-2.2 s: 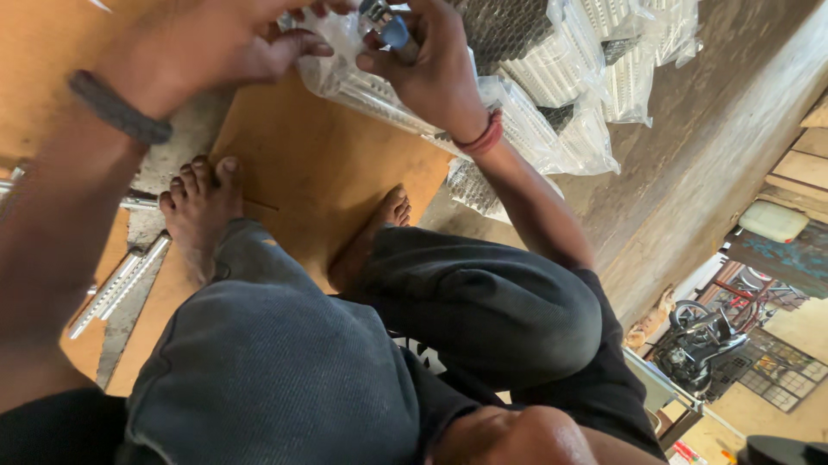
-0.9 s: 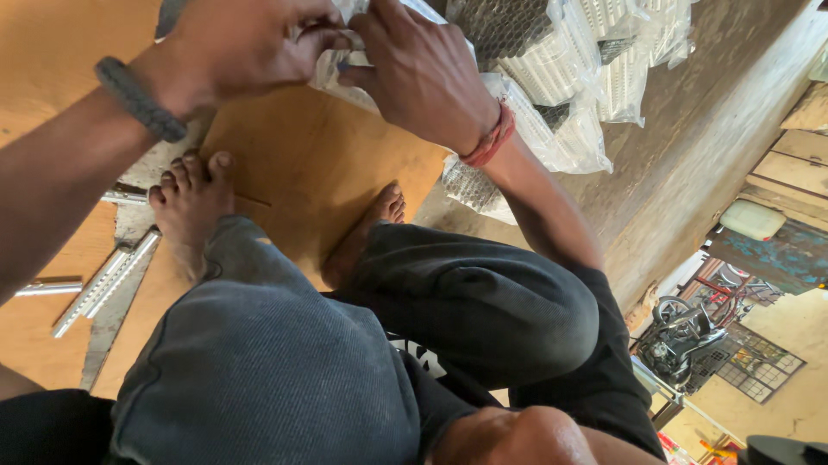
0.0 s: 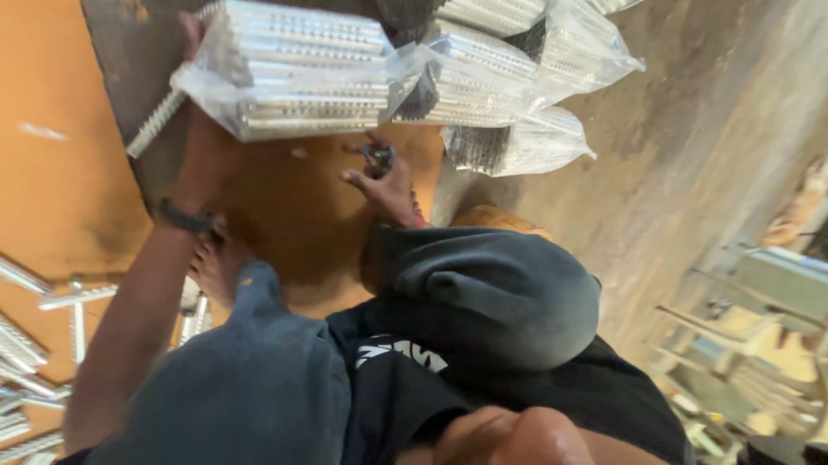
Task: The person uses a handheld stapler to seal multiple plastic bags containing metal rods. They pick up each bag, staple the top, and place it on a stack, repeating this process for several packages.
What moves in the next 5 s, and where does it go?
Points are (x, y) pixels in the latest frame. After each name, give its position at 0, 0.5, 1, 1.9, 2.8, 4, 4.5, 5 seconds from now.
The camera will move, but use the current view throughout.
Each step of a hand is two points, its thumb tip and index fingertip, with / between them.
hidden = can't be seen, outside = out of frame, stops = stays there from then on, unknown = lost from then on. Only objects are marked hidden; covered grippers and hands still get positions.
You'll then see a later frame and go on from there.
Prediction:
blue and metal handheld stapler: (376, 158) (399, 30) outside outside outside outside outside outside
clear plastic bag of metal rods: (298, 71) (298, 9) outside outside outside outside stops
left hand: (311, 154)/(232, 32) (291, 59)/outside outside outside outside unknown
right hand: (352, 244)/(355, 212) (433, 235)/(424, 176) outside outside outside outside outside outside

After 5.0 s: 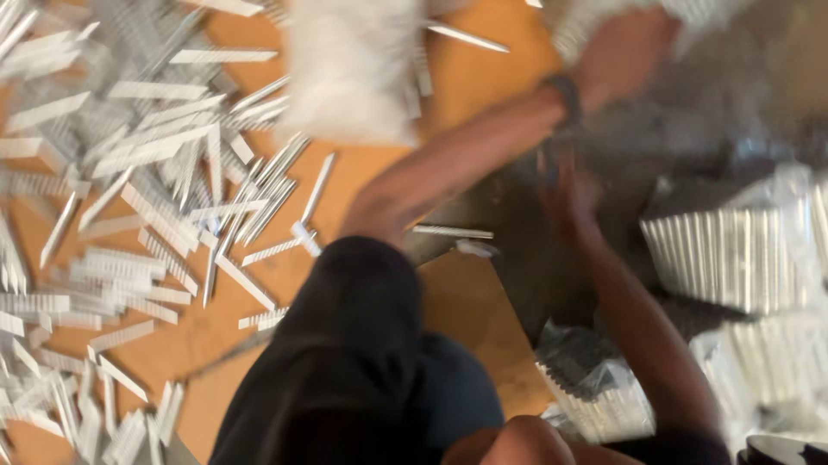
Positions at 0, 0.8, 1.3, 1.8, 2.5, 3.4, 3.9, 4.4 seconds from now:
blue and metal handheld stapler: (547, 165) (703, 257) (701, 400) (601, 455) (496, 390) stops
clear plastic bag of metal rods: (634, 23) (588, 279) (598, 339) (558, 354) (554, 349) (553, 355) (569, 358) (561, 348)
left hand: (659, 59)/(656, 51) (552, 338)/(548, 331) (534, 330)/(533, 327) (483, 338)/(497, 328) (524, 316)/(520, 318) (532, 306)/(525, 315) (532, 301)/(521, 309) (528, 348)/(532, 320)
right hand: (536, 161)/(550, 160) (656, 267)/(703, 239) (656, 376)/(661, 387) (564, 430)/(566, 431) (566, 377)/(644, 356) (596, 392)/(605, 376) (620, 425)/(656, 419) (596, 395)/(609, 399)

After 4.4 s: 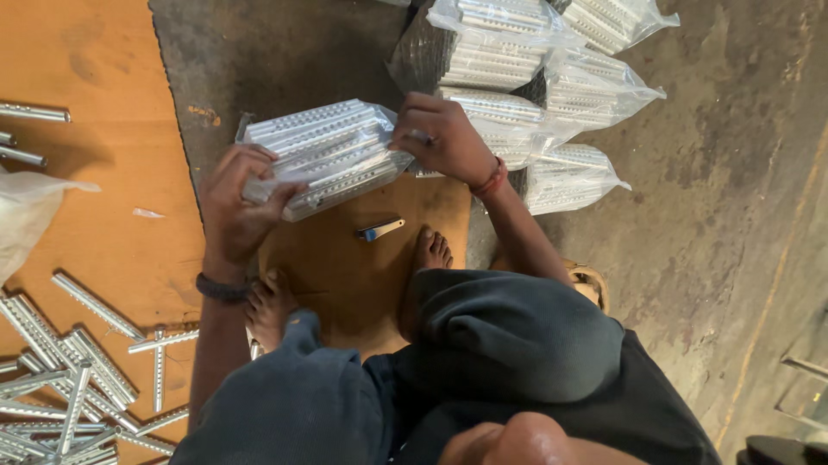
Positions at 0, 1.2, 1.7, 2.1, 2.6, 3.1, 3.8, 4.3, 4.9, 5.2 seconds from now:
blue and metal handheld stapler: (379, 230) (379, 230) (371, 230) (396, 227) (437, 134) (420, 135) (401, 136) (457, 87) (377, 153) (398, 179)
clear plastic bag of metal rods: (321, 155) (308, 152) (308, 155) (306, 155) (296, 160) (286, 164) (285, 165) (286, 165) (299, 162) (298, 164)
left hand: (309, 187)/(273, 169) (391, 153)/(386, 132) (384, 142)/(377, 140) (382, 139)/(377, 140) (380, 141)/(371, 142) (372, 138)/(365, 139) (358, 141)/(361, 138) (374, 151)/(365, 125) (308, 176)/(306, 174) (275, 178)/(279, 158)
right hand: (389, 147)/(395, 138) (407, 139)/(397, 133) (406, 344)/(393, 320) (414, 415)/(376, 362) (419, 172)/(401, 110) (393, 135)/(372, 107) (391, 137)/(388, 123) (418, 139)/(424, 86) (372, 157)/(366, 149) (378, 185)/(372, 173)

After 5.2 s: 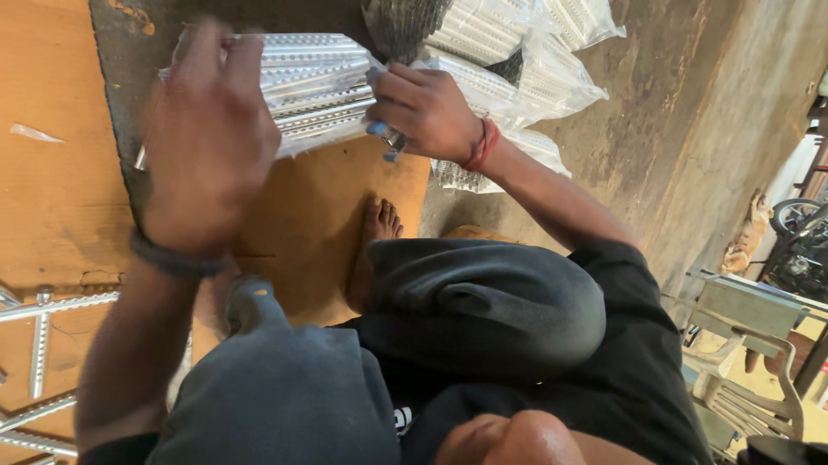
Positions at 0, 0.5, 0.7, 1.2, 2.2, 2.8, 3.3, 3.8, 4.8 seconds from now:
blue and metal handheld stapler: (386, 132) (445, 109) (379, 109) (374, 124) (362, 98) (371, 72) (328, 74) (324, 70) (329, 75)
clear plastic bag of metal rods: (291, 90) (303, 86) (299, 87) (292, 97) (288, 84) (285, 93) (269, 92) (262, 89) (266, 101)
left hand: (271, 99)/(280, 74) (309, 73)/(305, 75) (306, 74)/(305, 72) (312, 68)/(310, 71) (322, 121)/(308, 85) (323, 77)/(319, 81) (315, 81)/(313, 86) (309, 84)/(309, 85) (305, 87)/(307, 95)
right hand: (379, 130)/(378, 115) (401, 117)/(424, 64) (368, 109)/(359, 51) (361, 118)/(344, 81) (367, 102)/(350, 76) (356, 106)/(361, 8) (338, 96)/(336, 47) (335, 102)/(336, 48) (344, 91)/(337, 62)

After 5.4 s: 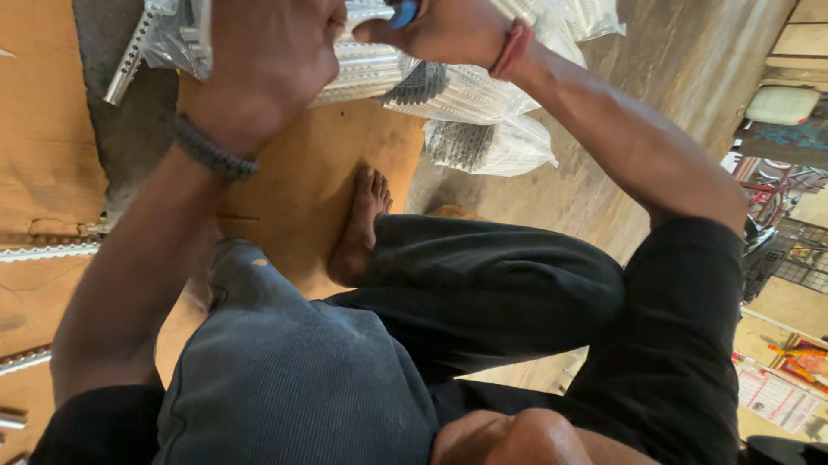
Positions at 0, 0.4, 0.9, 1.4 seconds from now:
blue and metal handheld stapler: (401, 13) (354, 17) (352, 7) hidden
left hand: (323, 32)/(329, 26) (279, 34)/(263, 12) (266, 23)/(280, 22) (264, 22)/(290, 20)
right hand: (373, 40)/(404, 27) (350, 33)/(362, 16) (357, 54)/outside unknown

